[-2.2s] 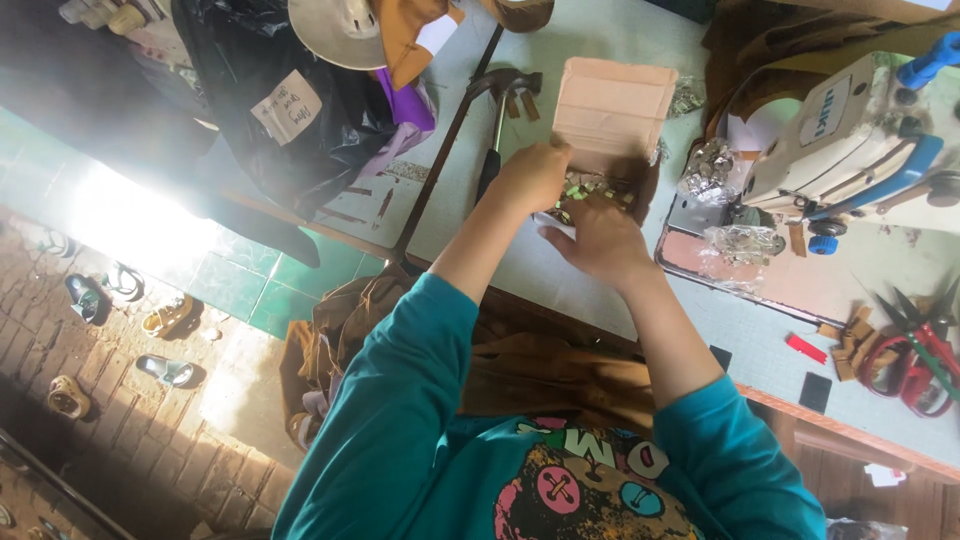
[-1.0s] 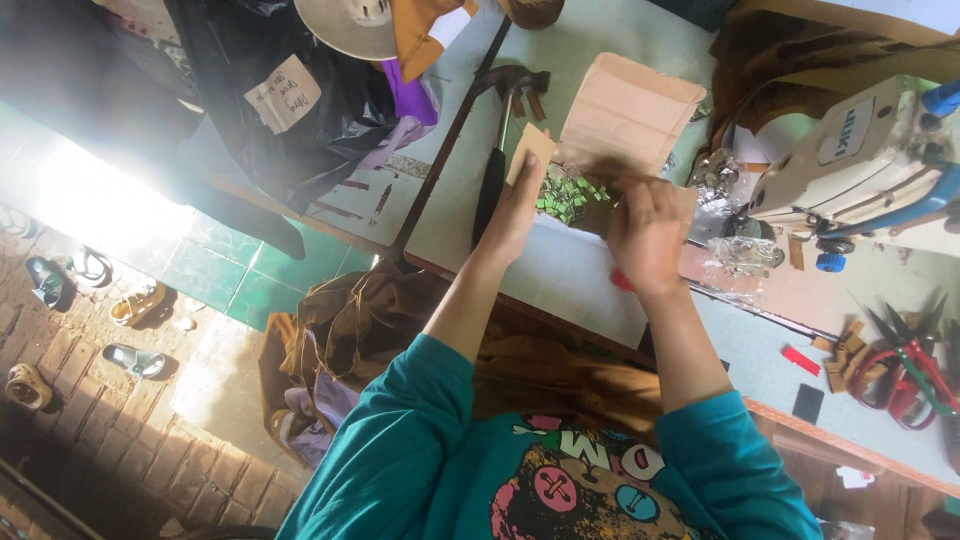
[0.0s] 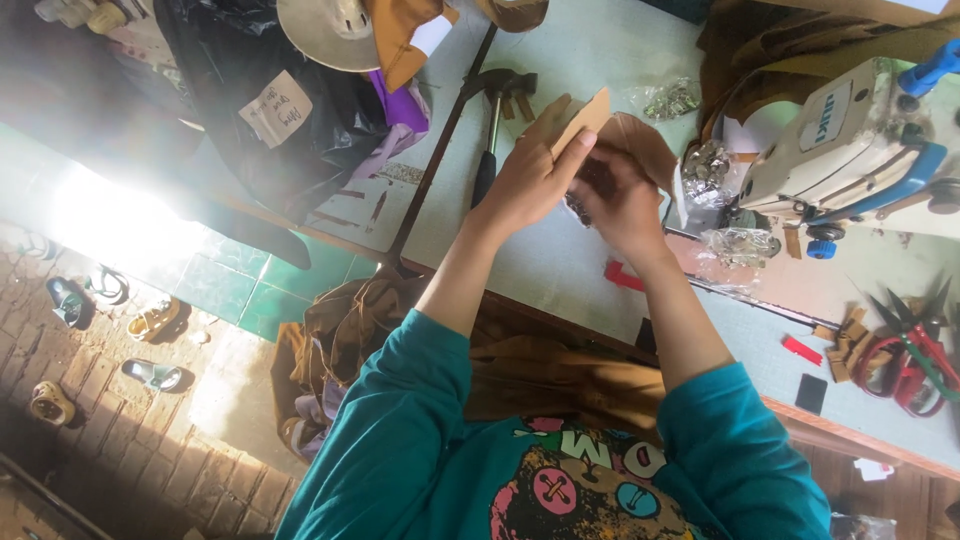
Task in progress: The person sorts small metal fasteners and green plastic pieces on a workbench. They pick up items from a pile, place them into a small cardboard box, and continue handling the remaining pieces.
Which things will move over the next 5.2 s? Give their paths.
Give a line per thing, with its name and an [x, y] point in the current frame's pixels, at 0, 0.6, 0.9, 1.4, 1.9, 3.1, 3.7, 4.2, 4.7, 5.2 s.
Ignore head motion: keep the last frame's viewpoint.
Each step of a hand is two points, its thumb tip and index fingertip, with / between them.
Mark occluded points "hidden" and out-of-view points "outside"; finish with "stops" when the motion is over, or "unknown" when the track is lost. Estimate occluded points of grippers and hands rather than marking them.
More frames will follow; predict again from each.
small cardboard box: [609, 150] [620, 155] [635, 161] [623, 154] [614, 151] [606, 155] [600, 154] [599, 149] [598, 145] [601, 137]
pile of greenish metal fasteners: [578, 206] [578, 211] [579, 213] [579, 216] [578, 232] [576, 232] [571, 236] [567, 238] [562, 229] [564, 230]
left hand: [588, 131]/[586, 92] [600, 143]/[593, 101] [623, 146]/[611, 102] [600, 138]/[612, 114] [611, 160]/[617, 126] [591, 165]/[606, 132] [587, 167]/[610, 139] [594, 155]/[613, 123] [588, 153]/[600, 121] [593, 139]/[598, 120]
right hand: [571, 181]/[589, 150] [567, 202]/[575, 166] [572, 211]/[569, 184] [593, 223]/[583, 216] [582, 187]/[590, 150] [583, 216]/[564, 196] [584, 204]/[567, 190] [580, 207]/[569, 183] [577, 181]/[579, 151] [569, 175]/[570, 162]

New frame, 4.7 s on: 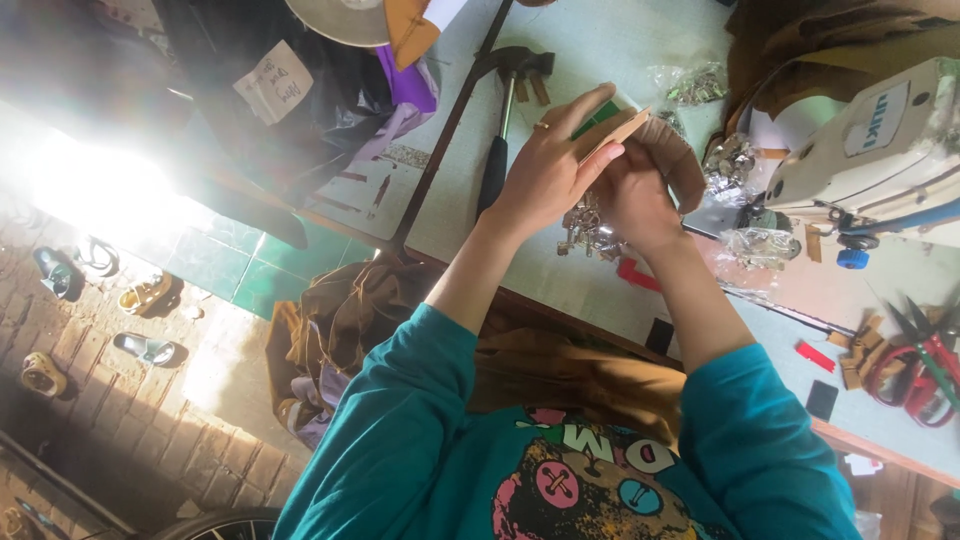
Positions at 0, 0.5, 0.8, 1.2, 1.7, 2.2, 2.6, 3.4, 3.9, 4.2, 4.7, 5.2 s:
small cardboard box: [627, 139] [630, 130] [632, 129] [628, 132] [627, 133] [623, 135] [625, 135] [624, 139] [618, 142] [621, 137] [634, 128] [646, 175]
left hand: [616, 147]/[631, 113] [622, 133]/[627, 111] [626, 130]/[624, 112] [618, 138]/[621, 103] [617, 141]/[619, 110] [613, 142]/[611, 90] [617, 141]/[615, 89] [607, 151]/[608, 94] [604, 157]/[606, 103] [608, 149]/[608, 94] [617, 130]/[616, 112] [653, 236]/[679, 218]
right hand: [596, 174]/[600, 142] [587, 166]/[589, 152] [582, 165]/[589, 145] [596, 169]/[586, 152] [589, 167]/[584, 138] [590, 175]/[596, 169] [583, 168]/[584, 172] [603, 194]/[589, 199] [584, 185]/[572, 173] [582, 194]/[563, 190] [603, 141]/[619, 134] [612, 149]/[605, 142]

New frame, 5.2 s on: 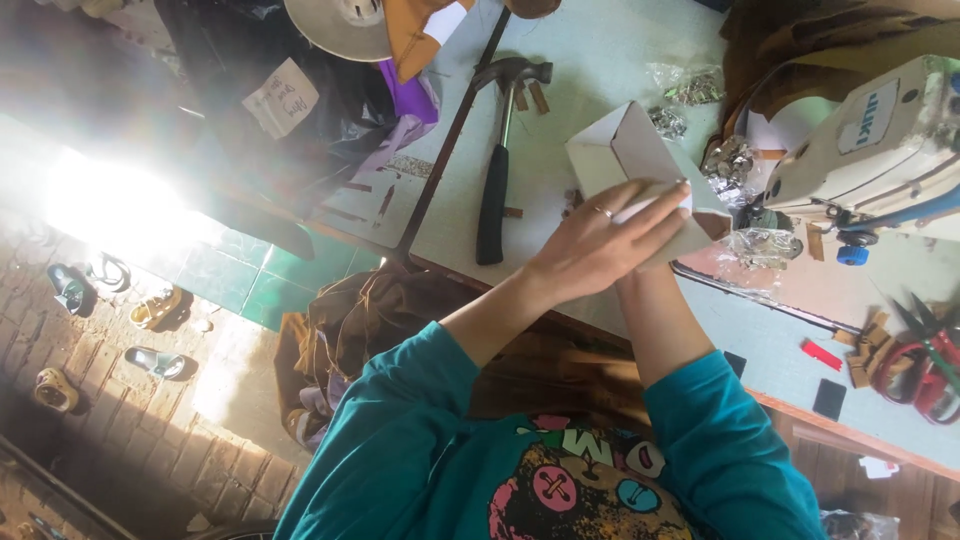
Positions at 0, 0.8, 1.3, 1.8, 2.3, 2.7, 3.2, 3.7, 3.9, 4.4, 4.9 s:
small cardboard box: [642, 177] [596, 132] [577, 95] [566, 98] [563, 81] stops
left hand: [652, 237]/[676, 218] [554, 115]/[557, 81] [495, 108]/[495, 106] [498, 122]/[501, 139] [507, 101]/[498, 123] [543, 188]/[538, 161] [592, 158]/[606, 133] [621, 139]/[632, 128] [620, 133]/[626, 122] [590, 161]/[605, 155] [647, 224]/[646, 221]
right hand: [608, 153]/[602, 147] [633, 162]/[614, 152] [707, 248]/[693, 248] [667, 224]/[654, 218] [660, 220]/[657, 221] [665, 210]/[661, 204] [654, 134]/[647, 130] [660, 130]/[654, 136] [665, 133]/[663, 136] [725, 239]/[704, 240] [667, 267]/[660, 258]

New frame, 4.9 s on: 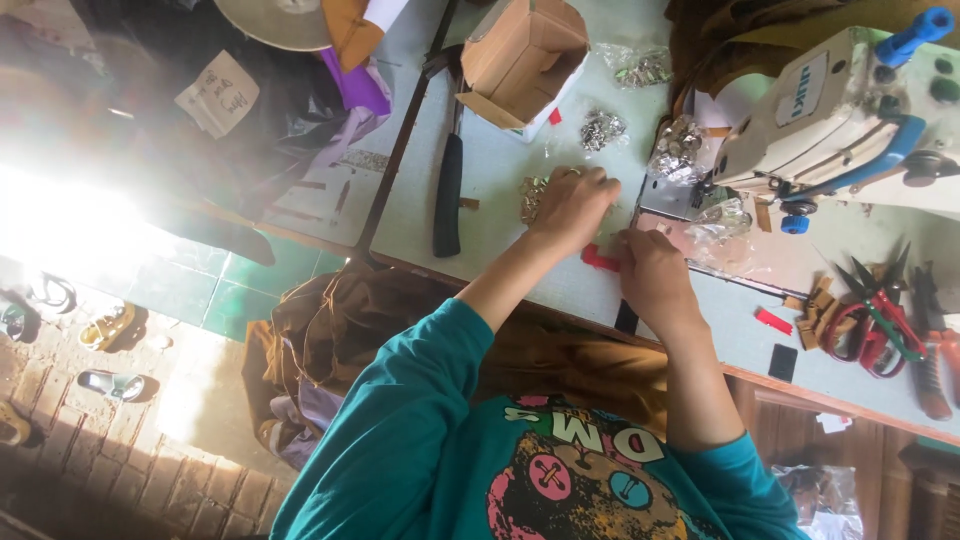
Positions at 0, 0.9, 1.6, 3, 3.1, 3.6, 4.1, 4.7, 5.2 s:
red L-shaped strip: [600, 260] [600, 260] [600, 260] [592, 243] [588, 244] [580, 244] stops
left hand: [606, 206]/[605, 203] [616, 206]/[619, 203] [523, 224]/[541, 213] [534, 211]/[546, 210] [545, 231]/[554, 229] [542, 211]/[552, 205] [519, 194]/[524, 177] [509, 191]/[521, 192] [519, 189]/[552, 189]
right hand: [628, 247]/[621, 239] [630, 210]/[628, 209] [633, 212]/[636, 211] [608, 239]/[608, 235] [605, 236]/[602, 233] [627, 217]/[621, 211] [581, 236]/[569, 235] [565, 244]/[552, 242] [546, 207]/[533, 202]

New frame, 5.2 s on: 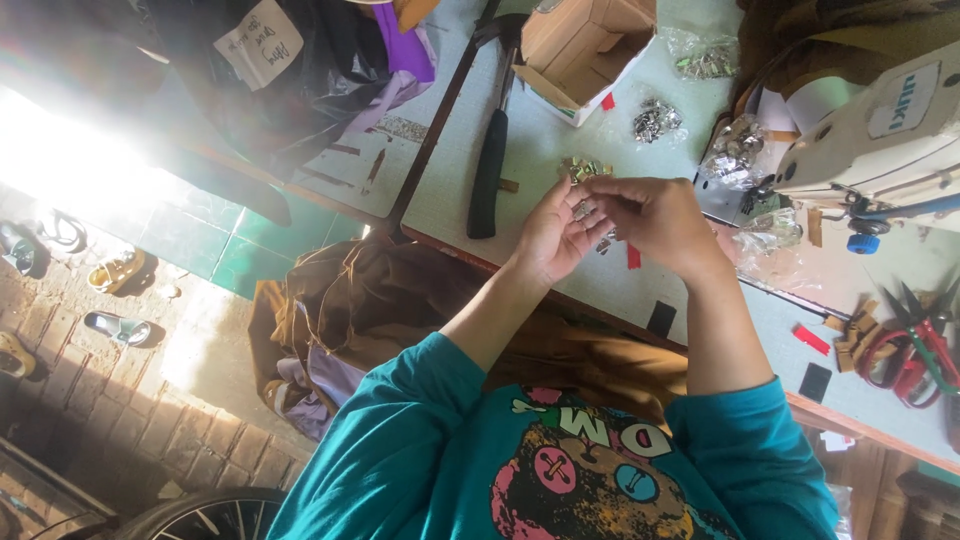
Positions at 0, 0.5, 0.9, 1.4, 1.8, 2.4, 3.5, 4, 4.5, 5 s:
left hand: [567, 176]/[601, 179] [545, 183]/[558, 163] [540, 187]/[550, 172] [569, 228]/[572, 215] [575, 222]/[575, 221] [590, 186]/[591, 196] [661, 116]/[660, 119] [659, 102]/[673, 121] [550, 130]/[576, 121] [527, 148]/[544, 156]
right hand: [601, 199]/[588, 192] [611, 249]/[616, 246] [614, 249]/[616, 242] [616, 244]/[621, 238] [623, 241]/[622, 233] [641, 215]/[646, 203] [672, 225]/[669, 199] [672, 201]/[675, 186] [636, 196]/[621, 186] [597, 239]/[592, 232]

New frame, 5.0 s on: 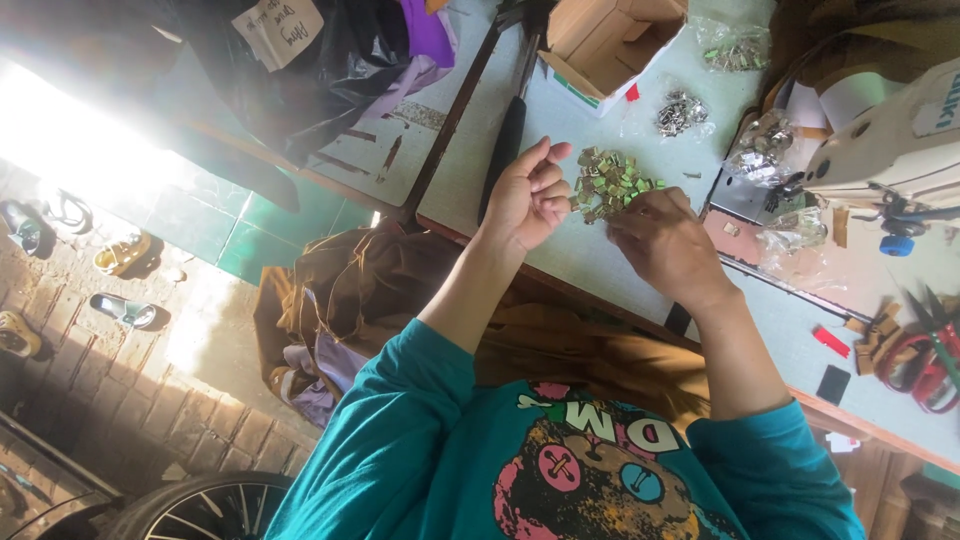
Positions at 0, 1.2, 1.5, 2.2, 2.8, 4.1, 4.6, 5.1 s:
left hand: [549, 139]/[566, 146] [599, 166]/[592, 171] [553, 136]/[583, 138] [556, 180]/[566, 181] [563, 178]/[569, 182] [744, 44]/[750, 46] [720, 20]/[724, 36] [702, 47]/[712, 34]
right hand: [617, 234]/[612, 225] [617, 221]/[619, 221] [584, 149]/[579, 149] [581, 177]/[584, 177] [591, 177]/[585, 174] [709, 145]/[690, 137] [743, 152]/[710, 147] [795, 40]/[749, 47]

